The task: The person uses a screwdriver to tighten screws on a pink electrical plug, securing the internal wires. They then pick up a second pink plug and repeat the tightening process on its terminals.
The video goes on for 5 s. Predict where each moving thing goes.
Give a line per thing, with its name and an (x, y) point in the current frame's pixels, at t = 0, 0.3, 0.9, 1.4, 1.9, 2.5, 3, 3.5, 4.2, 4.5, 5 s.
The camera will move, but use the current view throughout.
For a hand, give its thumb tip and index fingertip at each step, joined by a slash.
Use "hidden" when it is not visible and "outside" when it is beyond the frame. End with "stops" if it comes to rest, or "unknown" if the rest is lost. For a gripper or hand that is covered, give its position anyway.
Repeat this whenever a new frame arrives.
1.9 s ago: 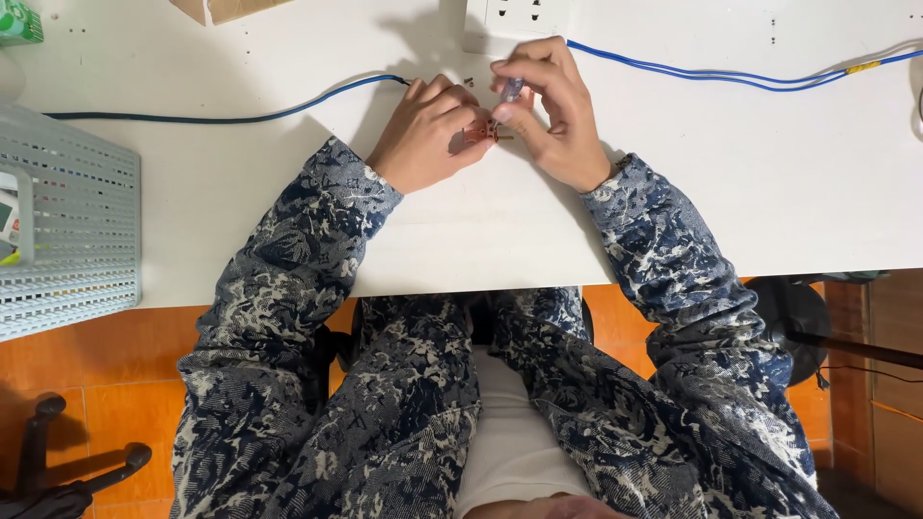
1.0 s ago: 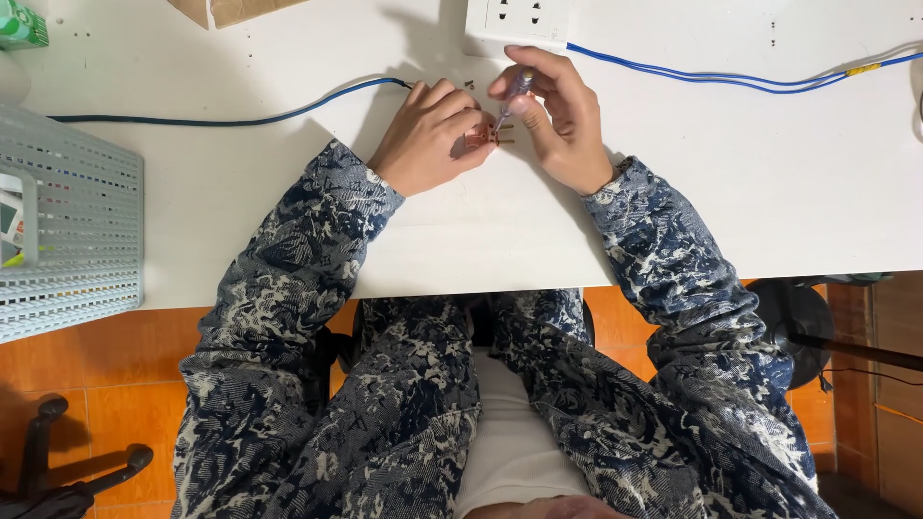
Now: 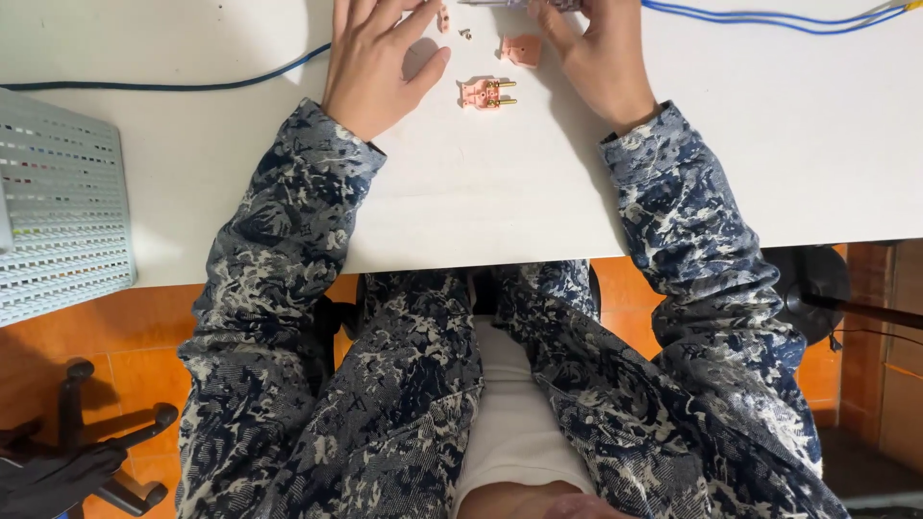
clear-handled screwdriver: (522, 3) (510, 12) (510, 18) (515, 8) stops
dark blue cable with stripped ends: (195, 87) (179, 90) (190, 90) (221, 87) (202, 89) (194, 95) (197, 92) (212, 93) (225, 90) (221, 92) (204, 96)
left hand: (441, 43)/(440, 6) (387, 24)/(377, 20) (416, 40)/(402, 47) (455, 67)/(440, 75) (463, 82)/(460, 75) (457, 74)/(453, 73) (451, 39)/(448, 45) (439, 28)/(439, 29) (451, 46)/(445, 44) stops
right hand: outside (539, 20)/(526, 13) (530, 27)/(524, 21) (488, 73)/(490, 47) (494, 76)/(493, 67) (497, 63)/(499, 57) (518, 33)/(508, 48) (500, 49)/(492, 27) (487, 57)/(490, 54) (489, 58)/(494, 53) (491, 62)/(493, 62)

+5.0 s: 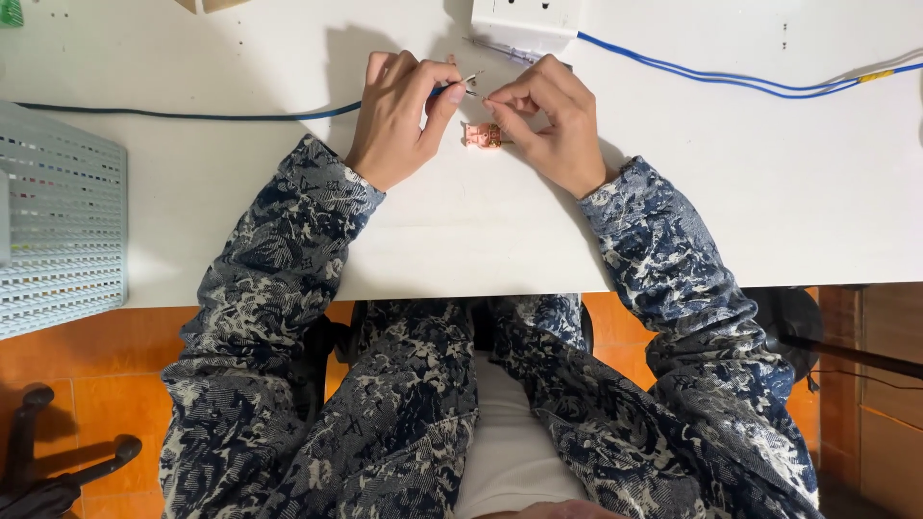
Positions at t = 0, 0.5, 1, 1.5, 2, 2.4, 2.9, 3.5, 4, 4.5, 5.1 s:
dark blue cable with stripped ends: (234, 117) (235, 119) (239, 119) (244, 120) (255, 117) (256, 115) (254, 117) (249, 116) stops
brass plug pin: (500, 126) (500, 126) (500, 126) (500, 126) (500, 126) (497, 124) (493, 114) (480, 119) (479, 111) (478, 114) (509, 87)
left hand: (457, 86)/(453, 83) (461, 94)/(455, 89) (451, 97)/(458, 79) (444, 97)/(453, 85) (466, 116)/(467, 75) (481, 149)/(458, 115) (477, 130)/(462, 112) (464, 111)/(453, 111) (466, 112)/(457, 108) (463, 110)/(454, 109) (475, 146)/(465, 118)
right hand: (491, 100)/(493, 101) (485, 102)/(486, 101) (480, 102)/(479, 93) (475, 109)/(475, 111) (505, 117)/(504, 107) (504, 129)/(508, 118) (499, 118)/(504, 112) (485, 128)/(478, 113) (485, 114)/(480, 104) (482, 121)/(476, 106) (504, 90)/(500, 81)

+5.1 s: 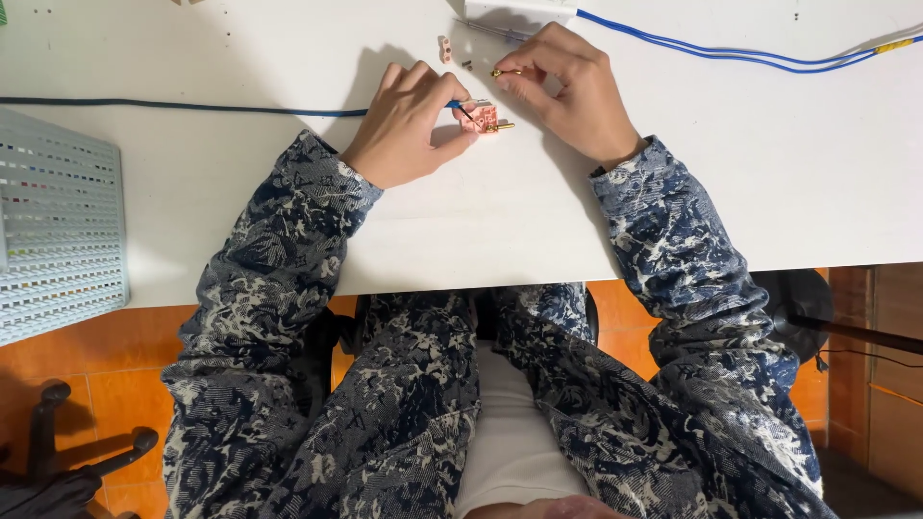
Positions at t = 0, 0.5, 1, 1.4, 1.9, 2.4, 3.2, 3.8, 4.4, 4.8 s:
dark blue cable with stripped ends: (235, 108) (229, 109) (235, 108) (238, 108) (239, 108) (246, 107) (259, 109) stops
brass plug pin: (508, 72) (505, 76) (496, 81) (489, 91) (486, 96) (490, 95) (488, 101) stops
left hand: (474, 135)/(463, 106) (472, 130)/(452, 96) (449, 90)/(444, 103) (457, 95)/(447, 106) (458, 98)/(445, 109) (463, 100)/(447, 111) (469, 128)/(471, 100) (463, 120)/(471, 102) (464, 121)/(471, 106) (464, 121)/(465, 114)
right hand: (502, 75)/(498, 66) (501, 79)/(496, 68) (498, 84)/(493, 73) (492, 93)/(486, 84) (486, 100)/(481, 87) (485, 101)/(483, 90) (485, 108)/(487, 100) (489, 107)/(487, 101) (496, 107)/(496, 102) (498, 109)/(494, 105)

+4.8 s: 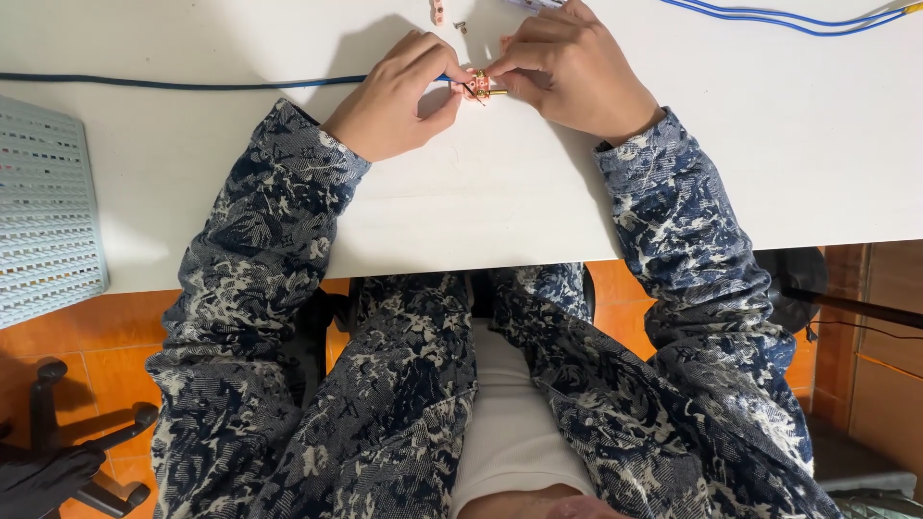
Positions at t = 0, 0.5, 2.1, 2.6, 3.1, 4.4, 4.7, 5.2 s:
clear-handled screwdriver: (538, 3) (538, 3) hidden hidden (469, 33) (496, 39) (500, 51) (544, 47)
brass plug pin: (483, 74) (483, 76) (499, 75) (500, 76) (503, 76) (502, 75) (493, 79) (501, 79)
left hand: (458, 93)/(460, 85) (458, 93)/(458, 84) (460, 93)/(452, 94) (464, 97)/(458, 101) (470, 99)/(460, 98) (465, 97)/(477, 80) stops

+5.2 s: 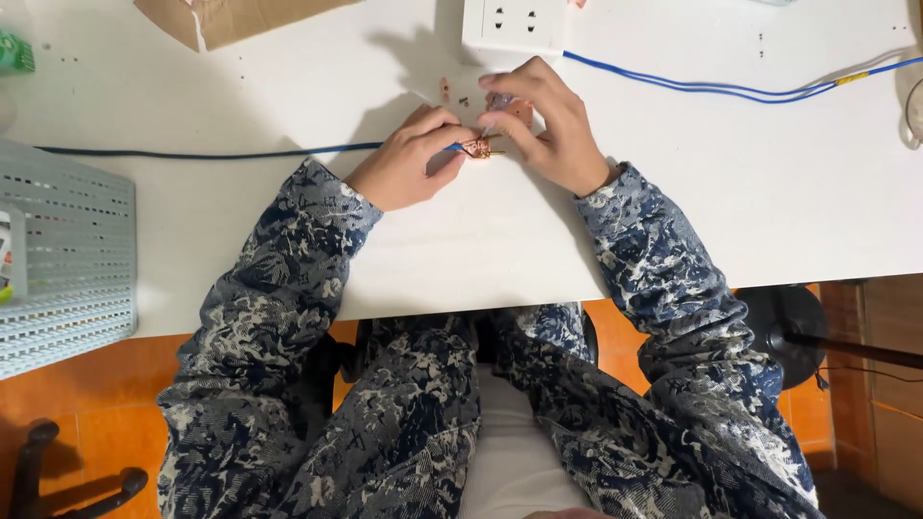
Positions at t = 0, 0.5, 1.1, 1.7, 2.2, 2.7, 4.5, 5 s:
clear-handled screwdriver: (495, 110) (495, 103) (497, 103) (494, 102) (498, 103) (498, 99) hidden (520, 138)
dark blue cable with stripped ends: (245, 156) (246, 157) (250, 156) (251, 157) (249, 156) (250, 157) (269, 154) (268, 151)

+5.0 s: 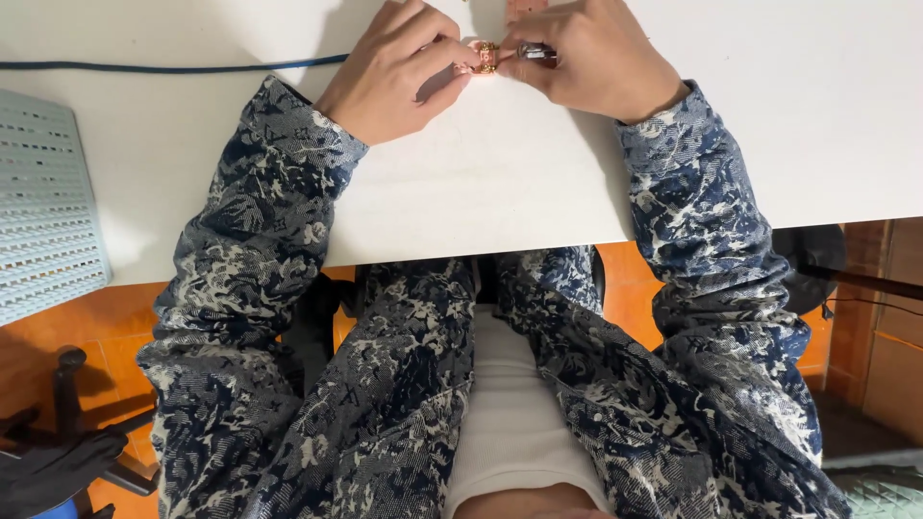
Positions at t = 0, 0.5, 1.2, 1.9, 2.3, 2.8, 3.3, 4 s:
dark blue cable with stripped ends: (228, 68) (224, 69) (201, 71) (206, 70) (224, 66) (209, 64) (200, 65) (217, 66)
brass plug pin: (493, 66) (490, 50) (486, 47) (496, 52) stops
left hand: (469, 66)/(469, 58) (473, 54)/(465, 45) (471, 47)/(472, 52) (464, 55)/(473, 43) (453, 32)/(466, 46) stops
right hand: (498, 65)/(504, 49) (495, 58)/(504, 46) (490, 61)/(485, 42) (500, 54)/(503, 43) stops

